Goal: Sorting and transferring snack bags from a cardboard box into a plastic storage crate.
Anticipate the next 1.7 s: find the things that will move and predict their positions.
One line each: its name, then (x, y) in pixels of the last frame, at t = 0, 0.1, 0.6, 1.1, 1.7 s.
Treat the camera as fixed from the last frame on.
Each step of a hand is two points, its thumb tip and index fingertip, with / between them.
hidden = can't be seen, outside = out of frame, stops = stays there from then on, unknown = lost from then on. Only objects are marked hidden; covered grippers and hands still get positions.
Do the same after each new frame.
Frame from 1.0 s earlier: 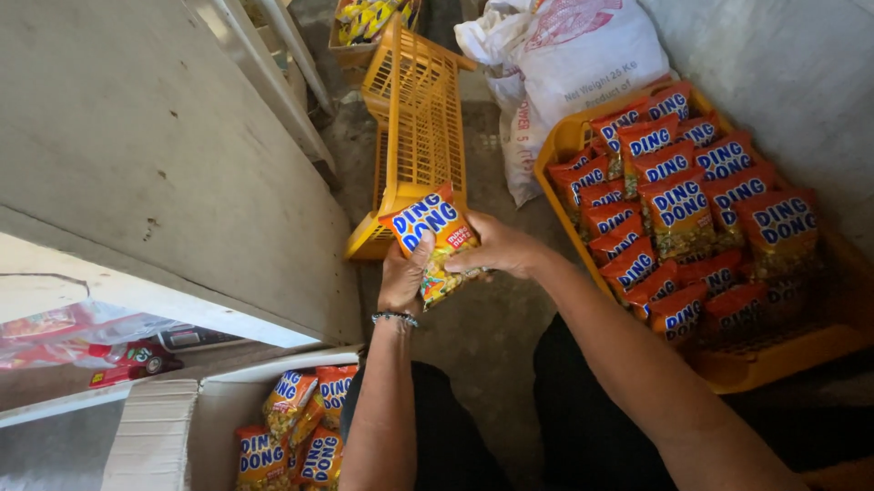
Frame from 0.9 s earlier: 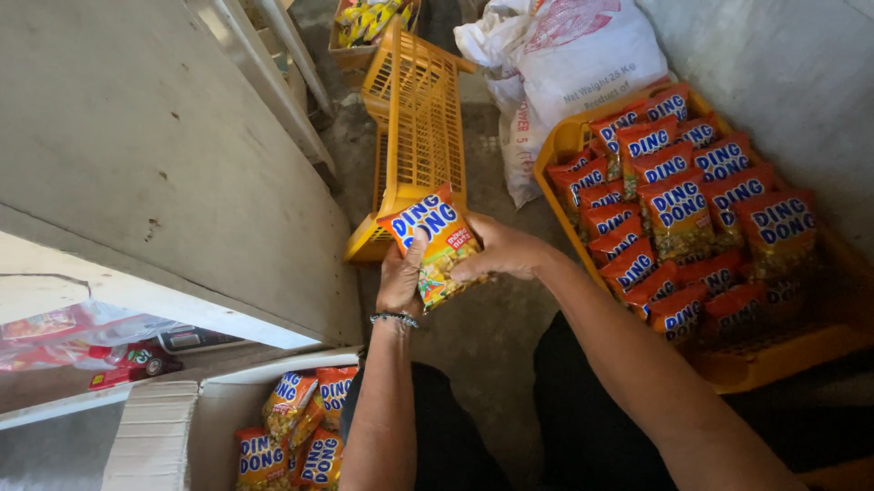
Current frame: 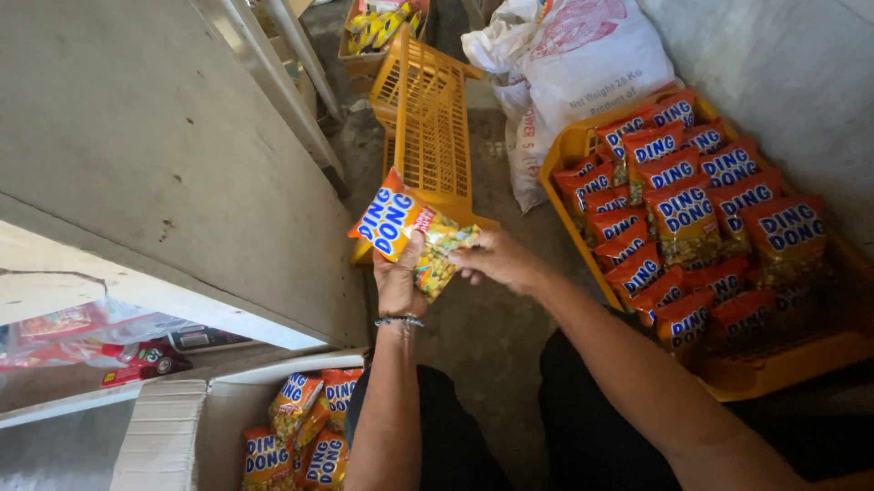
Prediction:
left hand: (419, 236)/(402, 220) (415, 237)/(404, 221) (406, 237)/(394, 223) (414, 236)/(394, 222) (383, 235)/(397, 212)
right hand: (453, 253)/(451, 254) (454, 254)/(449, 249) (468, 238)/(467, 242) (476, 229)/(474, 234) (467, 222)/(459, 221)

